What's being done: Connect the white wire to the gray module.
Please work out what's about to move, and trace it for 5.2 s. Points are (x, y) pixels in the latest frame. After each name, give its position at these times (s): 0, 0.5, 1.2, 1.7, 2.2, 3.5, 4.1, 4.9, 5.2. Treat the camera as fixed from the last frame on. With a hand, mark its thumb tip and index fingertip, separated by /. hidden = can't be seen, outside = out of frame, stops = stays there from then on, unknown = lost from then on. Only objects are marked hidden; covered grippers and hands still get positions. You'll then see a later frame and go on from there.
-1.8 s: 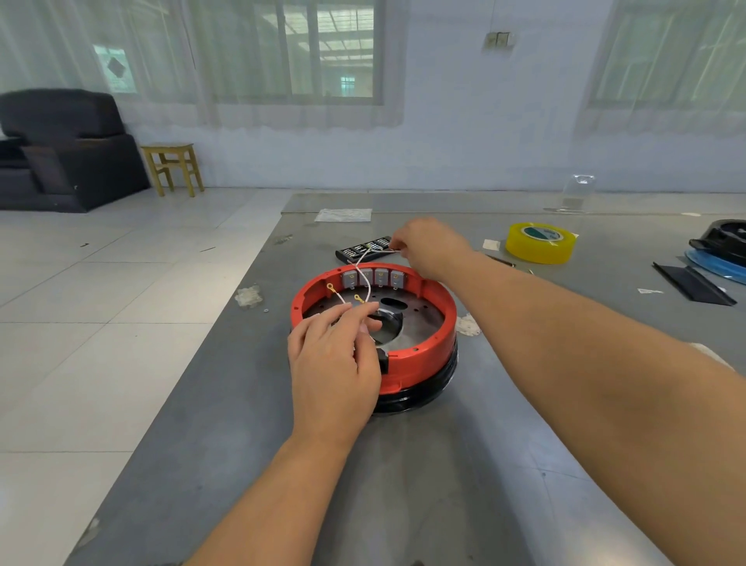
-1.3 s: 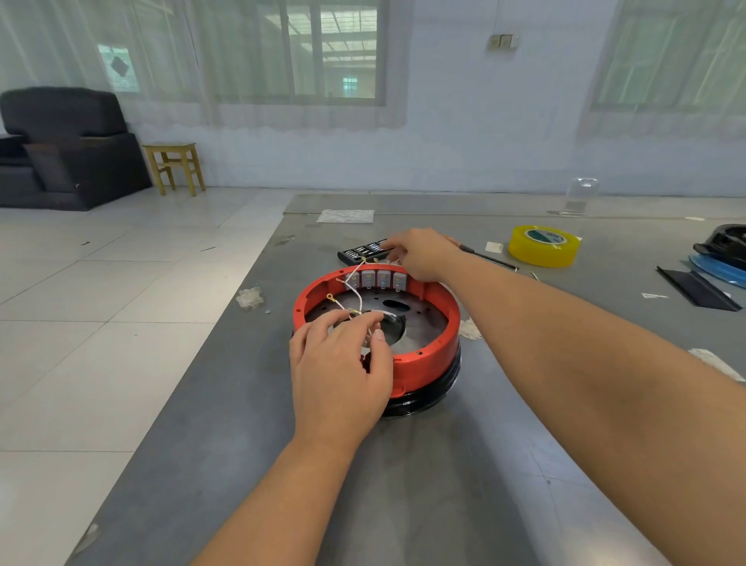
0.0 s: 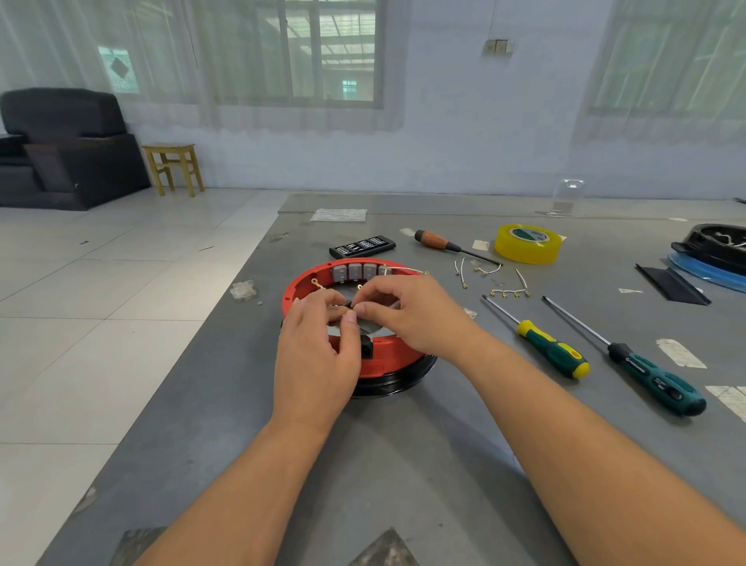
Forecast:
round red and black appliance housing: (362, 323) (362, 323) (361, 320) (364, 299) (358, 264) (350, 261) (360, 259) (365, 258) (366, 258)
white wire with brass terminals: (400, 267) (414, 272) (451, 297) (441, 289) (442, 256) (437, 238) (438, 197) (442, 203) (445, 205)
left hand: (346, 315)/(345, 304) (345, 318)/(344, 322) (320, 319)/(286, 333) (337, 310)/(305, 292) (337, 320)/(294, 306) (329, 321)/(284, 300) (332, 325)/(298, 301) stops
right hand: (355, 306)/(354, 307) (355, 304)/(356, 308) (364, 305)/(364, 310) (367, 301)/(370, 302) (373, 290)/(367, 293) (377, 282)/(384, 279) (364, 300)/(369, 294) (365, 307)/(369, 301) (366, 306)/(371, 302)

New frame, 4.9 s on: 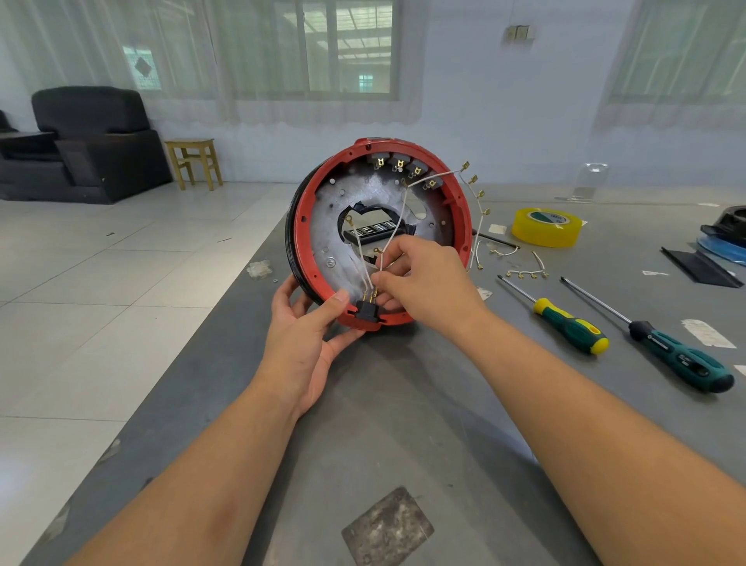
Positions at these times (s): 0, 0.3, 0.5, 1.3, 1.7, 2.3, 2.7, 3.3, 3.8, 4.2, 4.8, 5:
white wire with brass terminals: (457, 172) (461, 175) (463, 176) (463, 177) (464, 179) (460, 182) (456, 181) (454, 182) (460, 184) (463, 187) (459, 180) (451, 182)
right hand: (378, 279)/(382, 272) (380, 278)/(384, 273) (380, 279)/(384, 274) (375, 281)/(383, 291) (377, 282)/(387, 295) (378, 278)/(382, 290) (382, 278)/(383, 287) (381, 278)/(382, 288) (385, 257)/(383, 265) (383, 256)/(379, 268) (379, 258)/(375, 270) (390, 251)/(388, 259)

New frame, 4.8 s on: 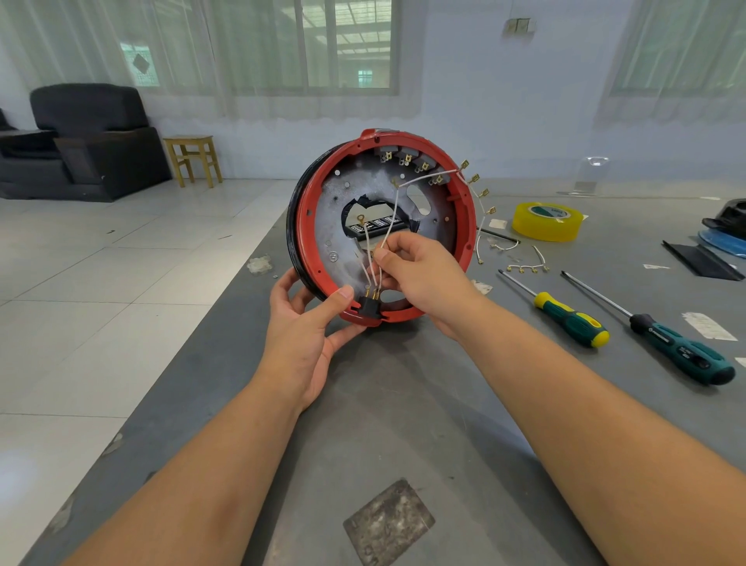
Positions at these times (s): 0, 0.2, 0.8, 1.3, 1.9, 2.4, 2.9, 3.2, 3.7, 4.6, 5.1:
round red and black appliance housing: (381, 226) (376, 229) (370, 289) (377, 305) (363, 292) (368, 288) (371, 241) (349, 234) (355, 234) (375, 240) (373, 237)
white wire with brass terminals: (458, 170) (450, 172) (454, 269) (454, 269) (454, 269) (454, 269) (454, 269) (454, 269) (383, 334) (431, 275) (415, 286)
left hand: (352, 294)/(309, 266) (349, 290)/(308, 269) (302, 269)/(295, 280) (312, 263)/(276, 274) (323, 291)/(302, 285) (291, 264)/(290, 259) (358, 289)/(343, 284) (346, 295)/(301, 282) (350, 296)/(305, 279) (348, 295)/(305, 278) (324, 290)/(302, 261)
right hand: (378, 252)/(375, 264) (390, 245)/(388, 253) (403, 330)/(413, 311) (369, 336)/(386, 315) (418, 264)/(419, 238) (445, 273)/(447, 288) (422, 283)/(416, 279) (401, 291)/(422, 296) (378, 312)/(386, 330) (434, 272)/(434, 277) (414, 283)/(414, 285)

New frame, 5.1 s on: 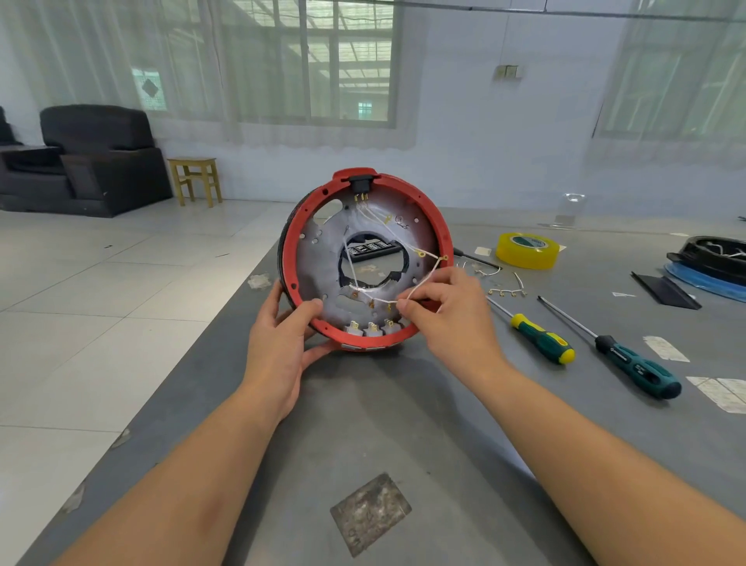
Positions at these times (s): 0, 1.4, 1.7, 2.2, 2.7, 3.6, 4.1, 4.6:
round red and black appliance housing: (365, 259) (364, 258) (361, 257) (352, 257) (356, 257) (363, 257) (382, 260) (397, 262)
white wire with brass terminals: (399, 301) (383, 318) (414, 302) (390, 333) (392, 335) (398, 313) (387, 308) (389, 298)
left hand: (320, 305)/(300, 278) (354, 322)/(299, 285) (350, 320)/(308, 295) (344, 315)/(302, 294) (346, 314)/(304, 292) (348, 314)/(311, 288) (358, 318)/(315, 293) (365, 326)/(332, 294)
right hand: (400, 301)/(400, 302) (388, 316)/(392, 323) (396, 320)/(432, 306) (437, 324)/(430, 304) (389, 352)/(395, 332) (398, 327)/(404, 315) (391, 315)/(388, 315) (401, 303)/(393, 304)

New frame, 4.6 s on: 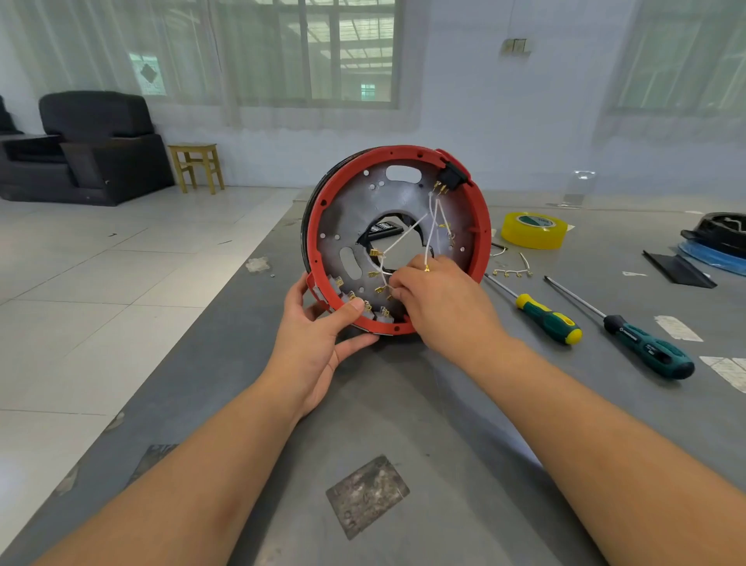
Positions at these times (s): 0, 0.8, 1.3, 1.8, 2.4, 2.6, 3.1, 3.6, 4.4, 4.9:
round red and black appliance housing: (396, 240) (410, 242) (414, 244) (413, 243) (414, 243) (405, 242) (405, 242) (408, 242) stops
white wire with brass terminals: (388, 278) (382, 294) (384, 297) (383, 298) (382, 300) (380, 299) (373, 299) (376, 294) stops
left hand: (363, 306)/(329, 274) (369, 307)/(333, 263) (369, 309)/(330, 261) (368, 310)/(335, 265) (371, 311)/(333, 263) (367, 310)/(333, 266) (371, 320)/(346, 283) (374, 318)/(346, 279) (368, 313)/(348, 269) (370, 314)/(348, 268)
right hand: (400, 283)/(392, 284) (398, 294)/(390, 296) (396, 291)/(392, 295) (391, 285)/(392, 291) (386, 293)/(390, 296) (390, 293)/(388, 293) (380, 295)/(378, 292) (386, 292)/(384, 293) (387, 293)/(383, 293) (393, 293)/(388, 291)

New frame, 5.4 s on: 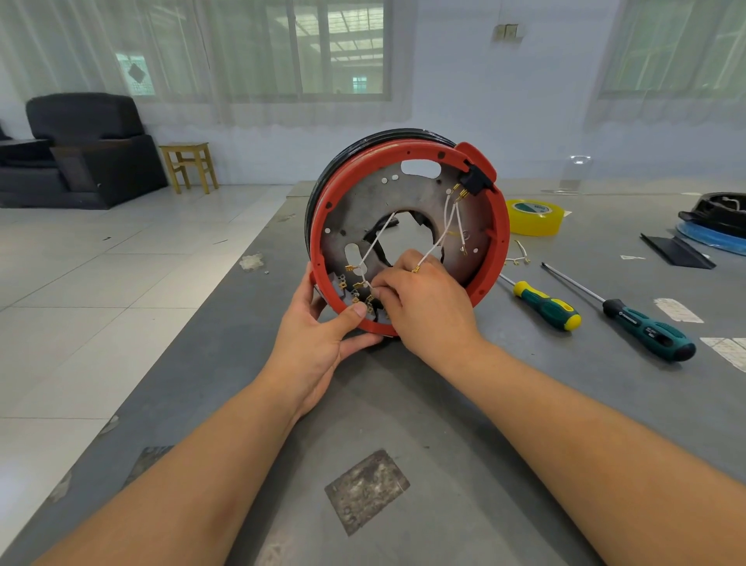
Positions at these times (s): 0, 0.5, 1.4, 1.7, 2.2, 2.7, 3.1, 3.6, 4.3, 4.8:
left hand: (367, 308)/(343, 262) (370, 309)/(345, 261) (360, 306)/(336, 268) (360, 312)/(334, 271) (367, 313)/(336, 271) (368, 313)/(333, 263) (359, 303)/(333, 272) (359, 308)/(343, 280) (359, 310)/(341, 282) (363, 312)/(344, 287)

